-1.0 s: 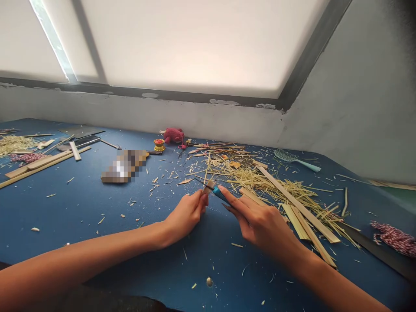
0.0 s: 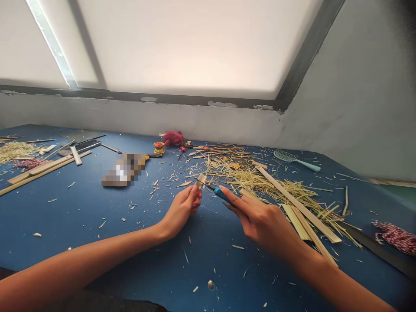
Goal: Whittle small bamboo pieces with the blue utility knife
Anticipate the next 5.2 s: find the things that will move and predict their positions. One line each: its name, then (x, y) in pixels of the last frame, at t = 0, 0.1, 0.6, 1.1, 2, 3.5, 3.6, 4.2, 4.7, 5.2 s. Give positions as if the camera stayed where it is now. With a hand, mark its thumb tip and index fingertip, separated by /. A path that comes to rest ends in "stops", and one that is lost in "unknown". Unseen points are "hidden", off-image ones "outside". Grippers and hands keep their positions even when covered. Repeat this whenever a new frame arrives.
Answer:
blue utility knife: (222, 194) (225, 195) (223, 195) (221, 196) (225, 197) (236, 191) (220, 241) (221, 214) (225, 214) (225, 214)
small flat bamboo piece: (200, 183) (201, 183) (208, 187) (207, 189) (199, 183) (154, 152) (154, 152) (160, 156) stops
left hand: (201, 187)/(203, 199) (200, 186)/(202, 199) (205, 190)/(206, 203) (209, 194)/(208, 208) (201, 186)/(199, 198) (158, 151)/(157, 152) (159, 151)/(158, 154) (165, 156)/(166, 159) (168, 154)/(169, 162) (168, 153)/(171, 162)
right hand: (235, 207)/(221, 187) (237, 208)/(223, 188) (232, 208)/(221, 187) (230, 208)/(220, 188) (234, 209)/(224, 188) (242, 203)/(234, 189) (236, 246)/(221, 225) (226, 224)/(236, 227) (215, 150)/(216, 146) (215, 151)/(215, 147)

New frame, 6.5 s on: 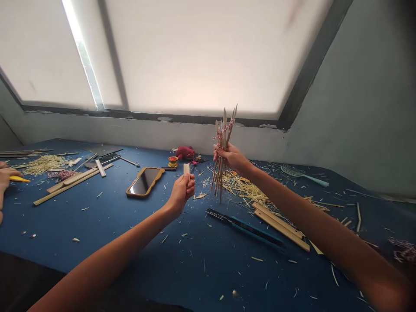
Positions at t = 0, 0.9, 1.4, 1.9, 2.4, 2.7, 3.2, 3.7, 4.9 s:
small flat bamboo piece: (187, 172) (185, 172) (185, 173) (184, 172) (185, 173) (185, 174) (186, 174) (186, 173) (169, 164)
bundle of thin bamboo sticks with red-white twine: (222, 153) (224, 163) (225, 163) (222, 160) (220, 163) (226, 160) (225, 164) (226, 151) (215, 165)
left hand: (192, 171)/(193, 178) (190, 171)/(192, 178) (190, 172)/(192, 178) (190, 171)/(191, 178) (191, 172)/(192, 178) (191, 173)/(192, 179) (192, 172)/(193, 179) (191, 173)/(193, 179) (173, 163)/(177, 167)
right hand: (213, 148)/(216, 148) (212, 164)/(211, 161) (214, 153)/(220, 155) (214, 149)/(218, 155) (209, 163)/(212, 172) (220, 149)/(225, 165) (211, 162)/(212, 173) (219, 147)/(220, 160) (197, 171)/(197, 176)

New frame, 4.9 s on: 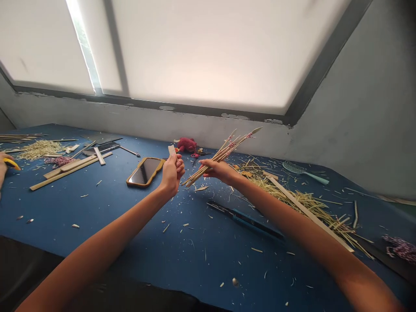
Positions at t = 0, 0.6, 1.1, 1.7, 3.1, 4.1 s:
small flat bamboo piece: (172, 153) (176, 155) (174, 153) (175, 155) (163, 149) (213, 172)
bundle of thin bamboo sticks with red-white twine: (220, 156) (279, 141) (248, 157) (261, 161) (224, 147) (220, 162)
left hand: (176, 153)/(180, 157) (181, 155)/(183, 160) (179, 153)/(182, 157) (181, 156)/(182, 160) (167, 147)/(170, 151) (217, 176)/(219, 184)
right hand: (200, 163)/(200, 168) (252, 150)/(254, 154) (223, 163)/(224, 166) (235, 170)/(234, 172) (224, 149)/(225, 146) (255, 233)/(252, 224)

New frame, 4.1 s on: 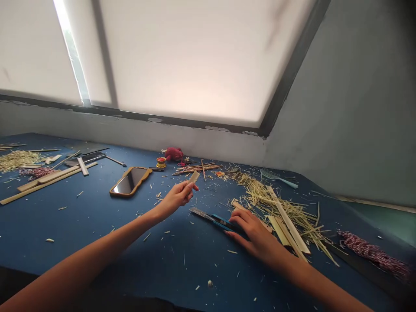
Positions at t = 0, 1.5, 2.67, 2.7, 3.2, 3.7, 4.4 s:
blue utility knife: (222, 224) (224, 198) (220, 199) (220, 199) (220, 193) (234, 186) (221, 199)
small flat bamboo piece: (193, 179) (193, 184) (191, 179) (192, 178) (190, 172) (173, 165) (193, 178)
left hand: (196, 183)/(199, 191) (199, 187)/(200, 194) (191, 186)/(192, 191) (191, 185)/(192, 191) (189, 177)/(191, 184) (176, 168)/(178, 176) (193, 185)/(195, 192)
right hand: (231, 235)/(230, 227) (225, 205)/(219, 192) (222, 206)/(217, 194) (222, 206)/(217, 194) (222, 202)/(220, 188) (234, 195)/(233, 183) (223, 208)/(225, 199)

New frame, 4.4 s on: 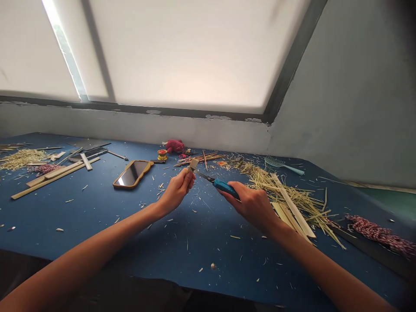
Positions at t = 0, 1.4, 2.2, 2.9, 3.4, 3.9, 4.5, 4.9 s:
blue utility knife: (223, 186) (222, 185) (222, 182) (221, 178) (232, 177) (222, 188) stops
small flat bamboo piece: (192, 166) (194, 167) (192, 163) (189, 161) (185, 161) (195, 169) stops
left hand: (193, 173)/(196, 180) (193, 175)/(195, 182) (190, 170)/(193, 176) (186, 163)/(188, 170) (188, 169)/(191, 176) (194, 177)/(197, 185) stops
right hand: (224, 195)/(227, 186) (222, 194)/(227, 194) (221, 190)/(228, 189) (225, 185)/(231, 185) (232, 187)/(237, 185) (224, 197)/(229, 196) stops

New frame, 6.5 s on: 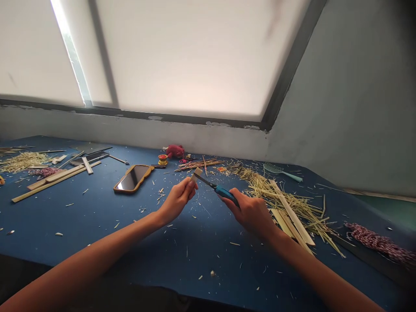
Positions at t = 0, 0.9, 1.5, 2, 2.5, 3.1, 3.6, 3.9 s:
blue utility knife: (223, 192) (219, 188) (229, 190) (168, 231) (259, 180) (263, 180) (219, 198) (221, 200)
small flat bamboo piece: (197, 174) (190, 168) (188, 168) (158, 150) (162, 151) (178, 166) (197, 180) (197, 179)
left hand: (194, 182)/(197, 191) (184, 170)/(188, 179) (186, 174)/(188, 181) (160, 153)/(164, 160) (163, 156)/(166, 163) (180, 170)/(181, 177) (197, 186)/(200, 192) (197, 185)/(199, 194)
right hand: (225, 202)/(230, 201) (225, 197)/(229, 199) (231, 200)/(235, 199) (173, 235)/(178, 220) (263, 183)/(263, 175) (268, 181)/(267, 174) (227, 209)/(218, 191) (229, 211)/(220, 193)

